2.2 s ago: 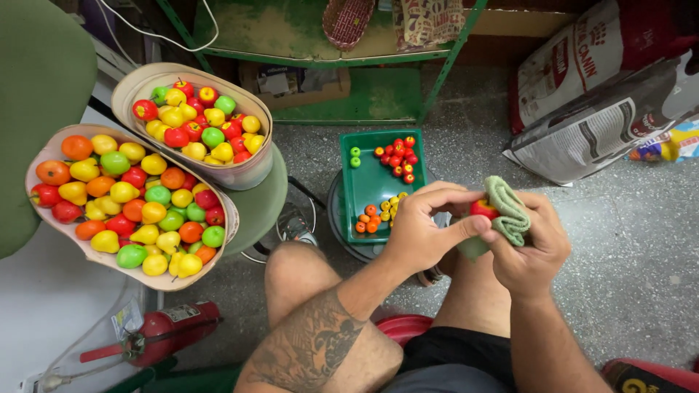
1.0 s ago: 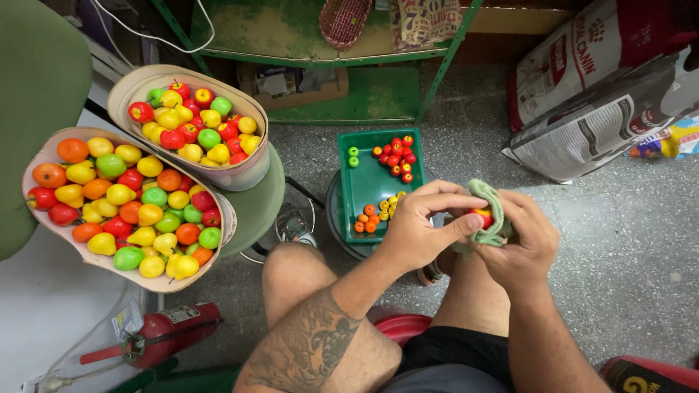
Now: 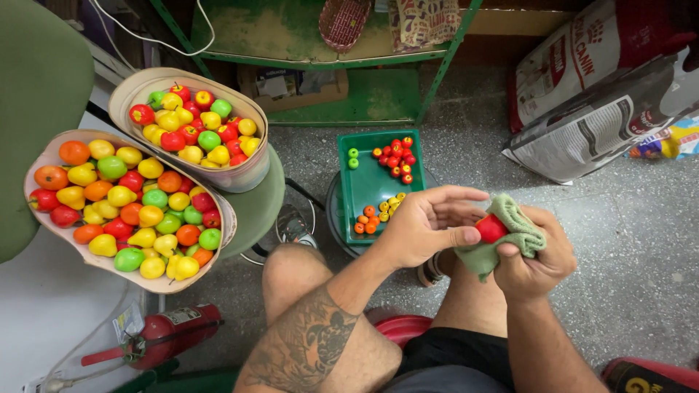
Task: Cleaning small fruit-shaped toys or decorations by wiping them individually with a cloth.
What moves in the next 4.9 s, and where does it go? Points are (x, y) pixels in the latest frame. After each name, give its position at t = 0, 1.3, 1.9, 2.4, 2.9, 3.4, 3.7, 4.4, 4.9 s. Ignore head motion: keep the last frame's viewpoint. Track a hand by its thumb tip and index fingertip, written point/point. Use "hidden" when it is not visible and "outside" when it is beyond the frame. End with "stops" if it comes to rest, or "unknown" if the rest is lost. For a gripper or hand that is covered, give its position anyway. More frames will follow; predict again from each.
light green cloth: (506, 234) (500, 237) (500, 237) (498, 239) (501, 242) (501, 253) (491, 238) (483, 227) (472, 227)
small red toy apple: (490, 228) (478, 232) (481, 230) (482, 231) (482, 232) (483, 241) (482, 230) (468, 217) (459, 212)
left hand: (484, 239)/(486, 198) (479, 226)/(483, 229) (477, 238)/(486, 216) (478, 238)/(484, 219) (482, 244)/(487, 219) (477, 239)/(492, 229) (478, 247)/(478, 196) (467, 225)/(468, 200) (467, 221)/(465, 200)
right hand: (496, 248)/(506, 217) (478, 251)/(499, 230) (481, 249)/(495, 224) (482, 250)/(492, 220) (485, 256)/(498, 228) (495, 261)/(504, 238) (465, 264)/(486, 209) (452, 238)/(486, 201) (449, 225)/(468, 194)

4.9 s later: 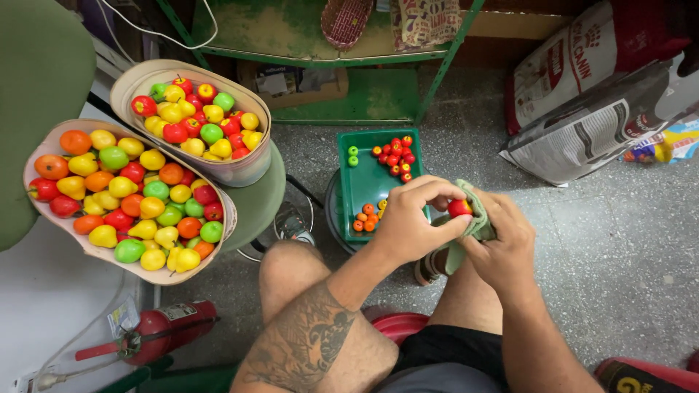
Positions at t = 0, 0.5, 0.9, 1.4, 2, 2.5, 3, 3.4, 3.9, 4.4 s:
light green cloth: (472, 223) (483, 224) (484, 219) (482, 224) (483, 226) (472, 220) (461, 222) (414, 240) (370, 303) (381, 295)
small red toy apple: (460, 207) (469, 209) (474, 208) (469, 214) (472, 215) (454, 204) (446, 215) (420, 186) (395, 151) (399, 151)
left hand: (468, 216)/(466, 195) (466, 211)/(482, 201) (469, 208)/(487, 194) (464, 216)/(470, 180) (473, 219)/(469, 185) (455, 206)/(464, 192) (470, 233)/(449, 211) (428, 198)/(420, 173) (402, 160)/(396, 145) (409, 158)/(405, 143)
right hand: (449, 220)/(469, 190) (456, 222)/(481, 192) (454, 217)/(486, 184) (449, 232)/(473, 194) (451, 226)/(482, 196) (449, 219)/(471, 197) (443, 223)/(457, 202) (406, 229)/(409, 221) (344, 289)/(352, 276) (355, 273)/(360, 270)

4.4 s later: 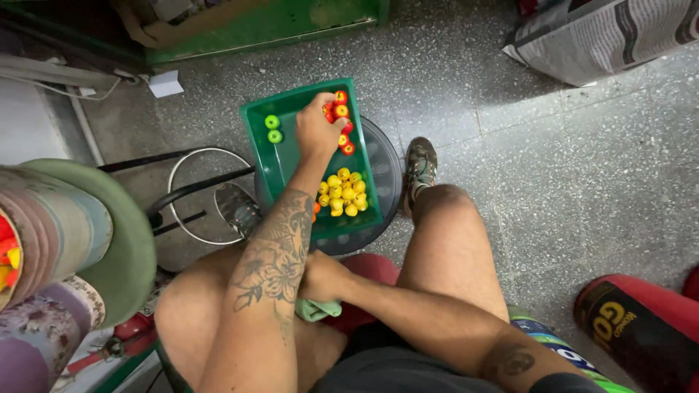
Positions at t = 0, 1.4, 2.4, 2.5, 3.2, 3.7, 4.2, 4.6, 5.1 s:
light green cloth: (317, 309) (332, 312) (334, 313) (337, 315) (340, 323) (348, 322) (347, 321) (347, 319) (353, 355)
small green toy apple: outside outside outside outside outside outside (102, 250) (214, 253) (346, 257)
left hand: (344, 118)/(335, 98) (319, 368)/(310, 373) (283, 357)/(271, 366) (280, 372)/(266, 381) outside unknown
right hand: (284, 290)/(293, 280) (319, 275)/(325, 263) (312, 294)/(321, 292) (315, 296)/(322, 293) (317, 306)/(319, 302) (325, 305)/(328, 302) (316, 308)/(322, 300) (317, 306)/(321, 299) (341, 348)/(334, 305)

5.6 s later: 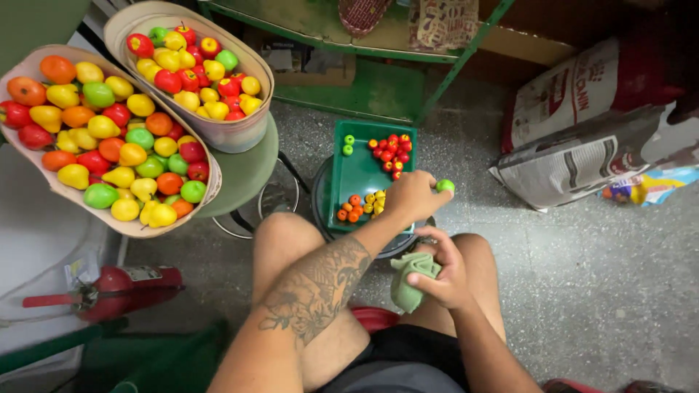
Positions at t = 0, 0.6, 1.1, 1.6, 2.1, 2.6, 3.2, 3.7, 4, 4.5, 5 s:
light green cloth: (411, 279) (370, 271) (371, 270) (433, 248) (474, 198) (463, 222) (456, 231) (452, 228) (447, 234) (456, 239) (456, 239)
small green toy apple: (444, 187) (437, 159) (430, 151) (437, 151) (456, 198) (459, 211) (455, 221) (451, 216) (453, 217) (467, 214) (468, 209)
left hand: (450, 193)/(436, 194) (442, 165)/(432, 162) (435, 154)/(427, 156) (427, 155)/(438, 154) (454, 193)/(457, 206) (461, 198)/(440, 221) (458, 207)/(435, 231) (460, 200)/(437, 217) (464, 195)/(436, 220) (465, 208)/(458, 218) (471, 211)/(474, 201)
right hand: (408, 281)/(418, 231) (354, 282)/(358, 223) (359, 281)/(367, 221) (458, 237)/(461, 215) (479, 200)/(489, 177) (501, 212)/(467, 189) (489, 199)/(469, 198) (472, 200)/(465, 189) (476, 204)/(455, 196) (473, 211)/(465, 206) (479, 210)/(462, 204)

